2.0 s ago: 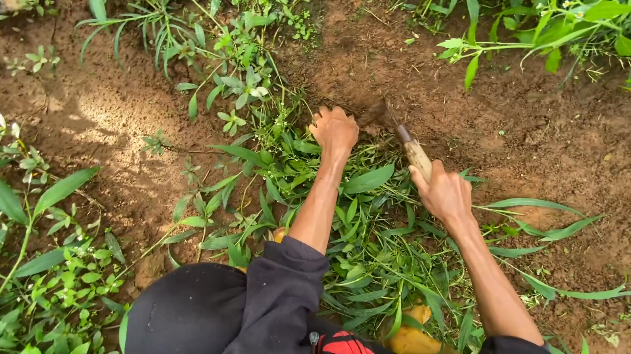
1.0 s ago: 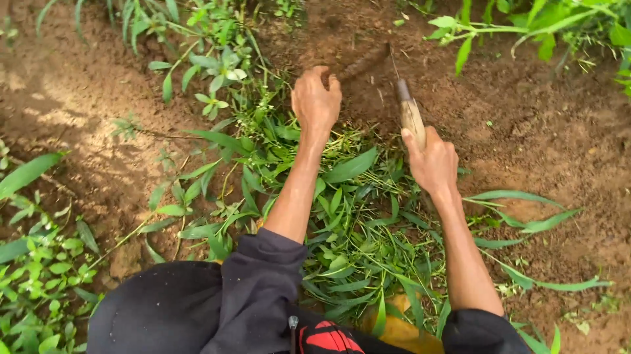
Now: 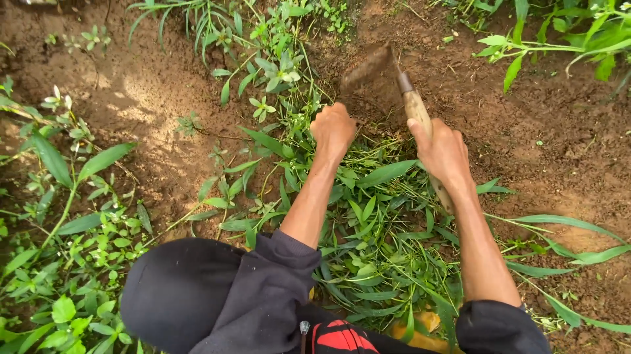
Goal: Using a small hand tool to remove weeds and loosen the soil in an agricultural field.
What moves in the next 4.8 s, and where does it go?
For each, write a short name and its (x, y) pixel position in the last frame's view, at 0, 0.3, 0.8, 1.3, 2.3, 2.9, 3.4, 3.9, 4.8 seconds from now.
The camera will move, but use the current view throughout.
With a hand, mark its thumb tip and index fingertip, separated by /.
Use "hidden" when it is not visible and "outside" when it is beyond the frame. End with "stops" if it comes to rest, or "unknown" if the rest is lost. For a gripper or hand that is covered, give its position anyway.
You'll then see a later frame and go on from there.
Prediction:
small hand hoe with wooden handle: (411, 99) (481, 112) (592, 139) (541, 108) (531, 51) (529, 53) (521, 58) (544, 51) (500, 55)
clump of long-stemmed grassy weeds: hidden hidden hidden hidden outside (465, 5) (470, 5) (470, 2) outside
left hand: (346, 120)/(344, 127) (444, 101)/(423, 102) outside/(549, 18) outside (464, 11)/(469, 20) (460, 21)/(462, 42) (455, 26)/(459, 48) (456, 28)/(457, 34) (457, 21)/(461, 29)
right hand: (412, 126)/(421, 139) (463, 134)/(454, 152) (557, 155)/(531, 157) (509, 129)/(493, 132) (496, 83)/(497, 85) (494, 86)/(490, 93) (482, 87)/(479, 92) (498, 86)/(493, 83) (464, 84)/(463, 92)

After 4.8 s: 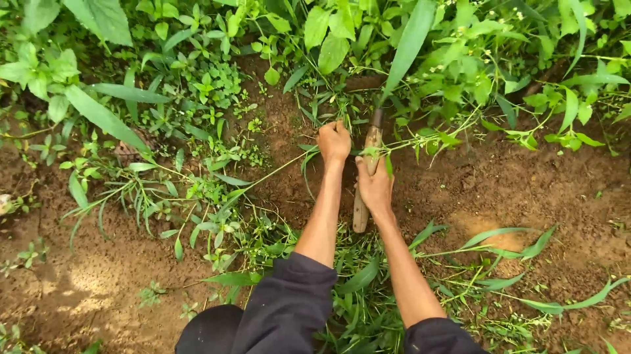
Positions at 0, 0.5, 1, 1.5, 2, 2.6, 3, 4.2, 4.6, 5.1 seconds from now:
small hand hoe with wooden handle: (374, 136) (371, 125) (385, 137) (388, 130) (381, 131) (387, 125) (356, 138) (379, 136) (361, 149) (381, 146)
clump of long-stemmed grassy weeds: (340, 108) (339, 109) (335, 105) (336, 107) (335, 109) (333, 110) (332, 109) (332, 111) (334, 117) (335, 121)
left hand: (339, 123)/(344, 125) (341, 118)/(336, 123) (335, 116)/(345, 130) (333, 120)/(343, 132) (334, 120)/(344, 132) (331, 120)/(342, 132) (331, 120)/(341, 130) (334, 123)/(331, 124) (333, 130)/(331, 132) (331, 136)/(335, 139)
right hand: (362, 160)/(364, 163) (360, 143)/(361, 152) (373, 149)/(362, 164) (380, 138)/(363, 154) (373, 145)/(358, 162) (383, 138)/(363, 151) (354, 151)/(342, 175) (379, 145)/(358, 158) (358, 162)/(345, 187) (379, 158)/(355, 179)

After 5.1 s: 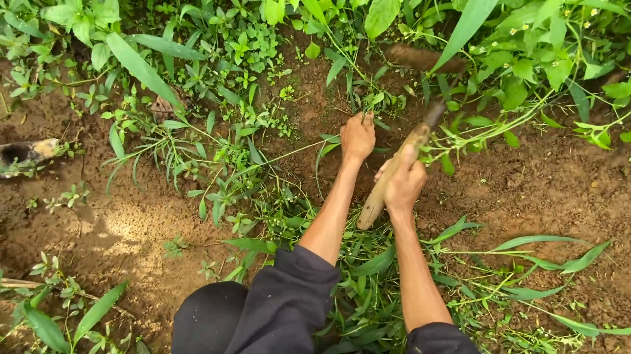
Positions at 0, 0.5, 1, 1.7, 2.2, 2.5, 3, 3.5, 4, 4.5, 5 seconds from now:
small hand hoe with wooden handle: (419, 134) (427, 139) (406, 143) (424, 170) (404, 167) (412, 183) (394, 181) (406, 166) (388, 118) (407, 130) (412, 191)
clump of long-stemmed grassy weeds: (371, 100) (372, 100) (357, 135) (336, 221) (336, 221) (336, 221) (336, 221) (336, 221) hidden hidden hidden
left hand: (365, 116)/(369, 120) (366, 115)/(371, 118) (353, 150)/(356, 166) (361, 133)/(364, 118) (328, 113)/(331, 103) (328, 110)/(332, 101) (345, 122)/(348, 116) (351, 126)/(351, 122) (345, 130)/(346, 125) (340, 126)/(340, 123) (374, 123)/(375, 119)
right hand: (414, 147)/(384, 167) (421, 153)/(392, 164) (405, 157)/(387, 169) (425, 182)/(407, 196) (401, 176)/(382, 184) (410, 195)/(389, 204) (393, 191)/(373, 201) (401, 175)/(384, 182) (387, 132)/(372, 146) (402, 154)/(384, 166) (411, 200)/(392, 208)

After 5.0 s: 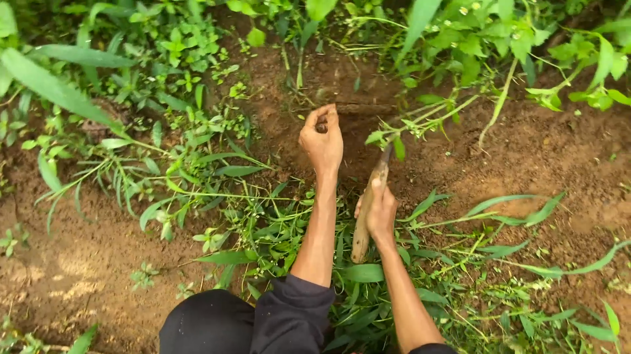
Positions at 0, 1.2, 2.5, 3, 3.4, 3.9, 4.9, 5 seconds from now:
small hand hoe with wooden handle: (381, 171) (476, 133) (435, 131) (450, 138) (510, 130) (435, 99) (521, 121) (486, 121)
leafy weed with small white flowers: (434, 116) (434, 116) (439, 58) (379, 51) (396, 69) (401, 78) (449, 94) (451, 98)
left hand: (331, 112)/(331, 107) (363, 107)/(348, 101) (430, 107)/(440, 93) (428, 75)/(400, 16) (393, 89)/(394, 82) (406, 110)/(400, 96) (434, 113)/(432, 103) (429, 116)/(434, 104)
right hand: (382, 180)/(365, 191) (475, 141)/(448, 149) (428, 142)/(409, 156) (446, 150)/(426, 165) (494, 140)/(473, 152) (425, 116)/(415, 132) (505, 128)/(483, 137) (473, 130)/(457, 141)

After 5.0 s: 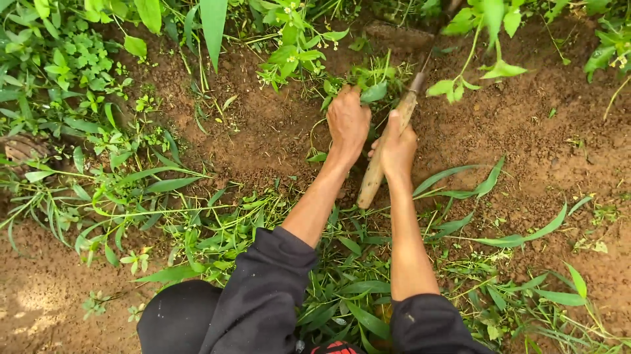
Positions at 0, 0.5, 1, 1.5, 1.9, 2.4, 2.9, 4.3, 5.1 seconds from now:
small hand hoe with wooden handle: (407, 102) (434, 112) (395, 143) (392, 121) (353, 161) (398, 164) (371, 191) (332, 130) (366, 138)
leafy weed with small white flowers: (367, 83) (361, 101) (340, 165) (318, 179) (318, 179) (318, 179) (318, 179) hidden hidden
left hand: (358, 103)/(361, 90) (354, 128)/(354, 114) (332, 174)/(337, 148) (314, 91)/(306, 73) (305, 97)/(302, 89) (300, 103)/(300, 94) (299, 106)/(301, 100) (295, 116)/(294, 112) (271, 86)/(267, 68)
right hand: (396, 114)/(384, 127) (423, 123)/(406, 134) (384, 155)/(372, 161) (381, 131)/(365, 142) (343, 167)/(332, 173) (392, 162)/(372, 171) (367, 197)/(346, 193) (325, 146)/(317, 156) (357, 149)/(348, 159)

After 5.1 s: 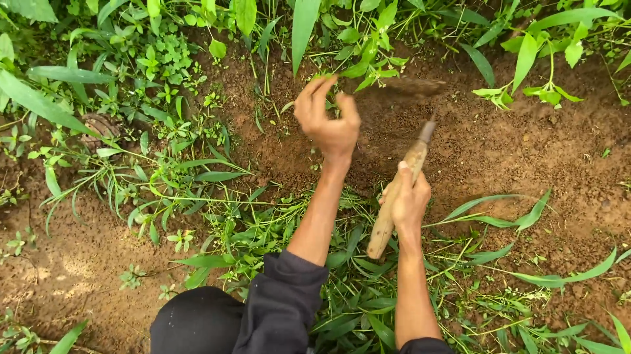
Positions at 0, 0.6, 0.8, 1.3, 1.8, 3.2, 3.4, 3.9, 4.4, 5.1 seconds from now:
small hand hoe with wooden handle: (416, 154) (436, 130) (424, 103) (383, 117) (402, 110) (414, 135) (433, 135) (365, 111) (345, 103) (334, 101)
small leafy weed sprig: (370, 64) (337, 67) (330, 57) (323, 68) (330, 93) (310, 137) (310, 137) hidden hidden hidden
long broad-bladed grass stalk: hidden hidden hidden hidden hidden (399, 97) (389, 121) (329, 246) stops
left hand: (336, 94)/(337, 77) (359, 69)/(348, 49) (349, 63)/(327, 50) (332, 85)/(313, 75) (330, 109)/(329, 100) (382, 100)/(366, 99) (362, 101)/(356, 110) (308, 125)/(301, 117) (307, 131)/(308, 124) (309, 132)/(310, 128)
right hand: (406, 164)/(394, 172) (424, 141)/(410, 150) (408, 118)/(398, 129) (376, 130)/(366, 142) (389, 123)/(377, 129) (405, 144)/(394, 155) (423, 147)/(408, 155) (356, 133)/(353, 138) (335, 118)/(332, 125) (326, 117)/(329, 123)

